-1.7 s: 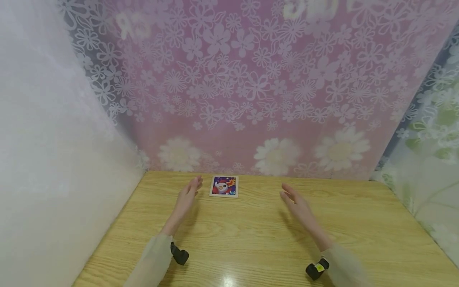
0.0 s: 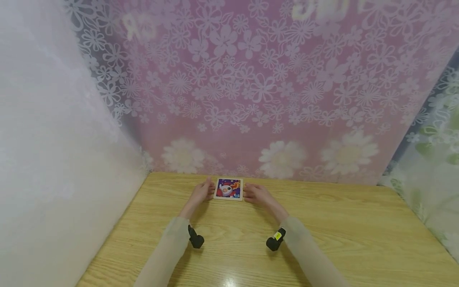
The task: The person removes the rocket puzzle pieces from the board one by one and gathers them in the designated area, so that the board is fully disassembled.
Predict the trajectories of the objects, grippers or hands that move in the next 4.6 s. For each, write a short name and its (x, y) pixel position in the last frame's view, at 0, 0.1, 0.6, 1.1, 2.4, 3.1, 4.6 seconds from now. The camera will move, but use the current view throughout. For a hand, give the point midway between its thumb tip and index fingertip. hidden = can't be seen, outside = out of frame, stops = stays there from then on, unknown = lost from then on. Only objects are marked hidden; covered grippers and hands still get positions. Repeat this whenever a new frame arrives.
square wooden puzzle board: (229, 189) (229, 189) (232, 191) (237, 192) (247, 197) (252, 200) (259, 206)
left hand: (217, 181) (217, 181) (220, 182) (224, 183) (233, 187) (237, 191) (243, 196)
right hand: (251, 184) (252, 184) (256, 186) (261, 187) (271, 192) (276, 194) (285, 200)

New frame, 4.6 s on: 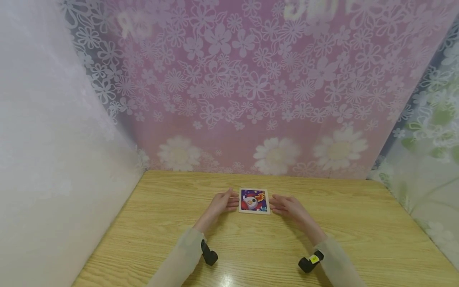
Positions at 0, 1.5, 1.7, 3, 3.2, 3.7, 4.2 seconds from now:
square wooden puzzle board: (254, 201) (257, 205) (258, 206) (257, 211) (257, 212) (257, 215) (257, 217)
left hand: (239, 191) (242, 196) (242, 197) (242, 203) (241, 203) stops
right hand: (279, 195) (282, 200) (282, 201) (282, 206) (282, 207) (283, 209) (283, 211)

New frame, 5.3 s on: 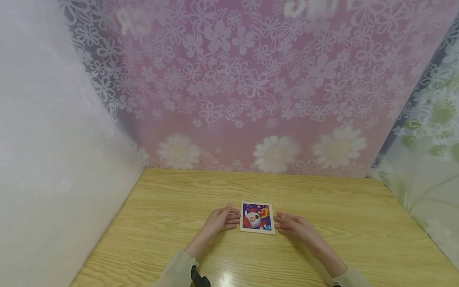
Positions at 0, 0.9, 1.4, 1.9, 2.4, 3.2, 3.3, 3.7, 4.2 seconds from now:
left hand: (240, 208) (240, 210) (237, 206) (240, 200) (246, 197) (250, 201) stops
right hand: (283, 213) (284, 216) (280, 210) (264, 219) (261, 226) stops

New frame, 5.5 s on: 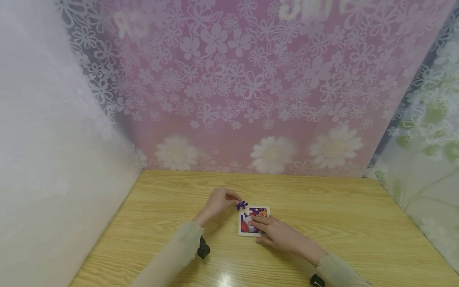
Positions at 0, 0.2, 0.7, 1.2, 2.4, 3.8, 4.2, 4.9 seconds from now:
purple corner puzzle piece: (242, 205) (235, 203) (214, 200) (191, 198) (182, 200) hidden (180, 200) (180, 200)
left hand: (245, 200) (239, 198) (218, 195) (195, 193) (186, 197) (213, 183) (228, 189) (248, 196)

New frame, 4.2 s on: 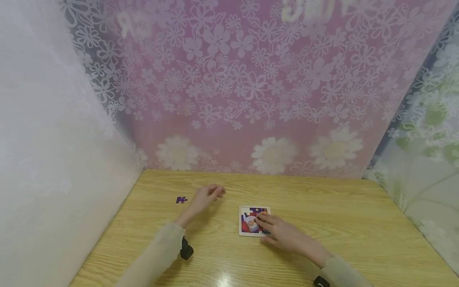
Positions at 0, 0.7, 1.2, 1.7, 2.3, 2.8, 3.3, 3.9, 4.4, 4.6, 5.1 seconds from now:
purple and red puzzle piece: (254, 211) (254, 211) (254, 211) (254, 211) (255, 211) (255, 210) (256, 210) (256, 209) (254, 207) (251, 206) (242, 204)
left hand: (229, 189) (249, 196) (255, 202) (256, 205) (257, 206) (259, 206) (260, 206) (260, 205) (257, 203) (255, 201) (246, 199)

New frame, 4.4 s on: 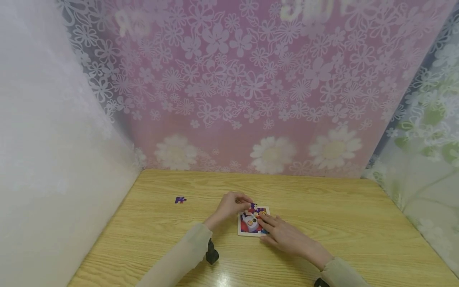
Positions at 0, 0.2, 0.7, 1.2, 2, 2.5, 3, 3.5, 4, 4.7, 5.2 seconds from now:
purple and red puzzle piece: (253, 207) (250, 206) (241, 204) (229, 200) (207, 194) (201, 196) stops
left hand: (256, 203) (254, 201) (245, 198) (233, 195) (210, 190) (204, 192) (206, 195) (207, 189) (224, 185) (249, 195) (258, 200)

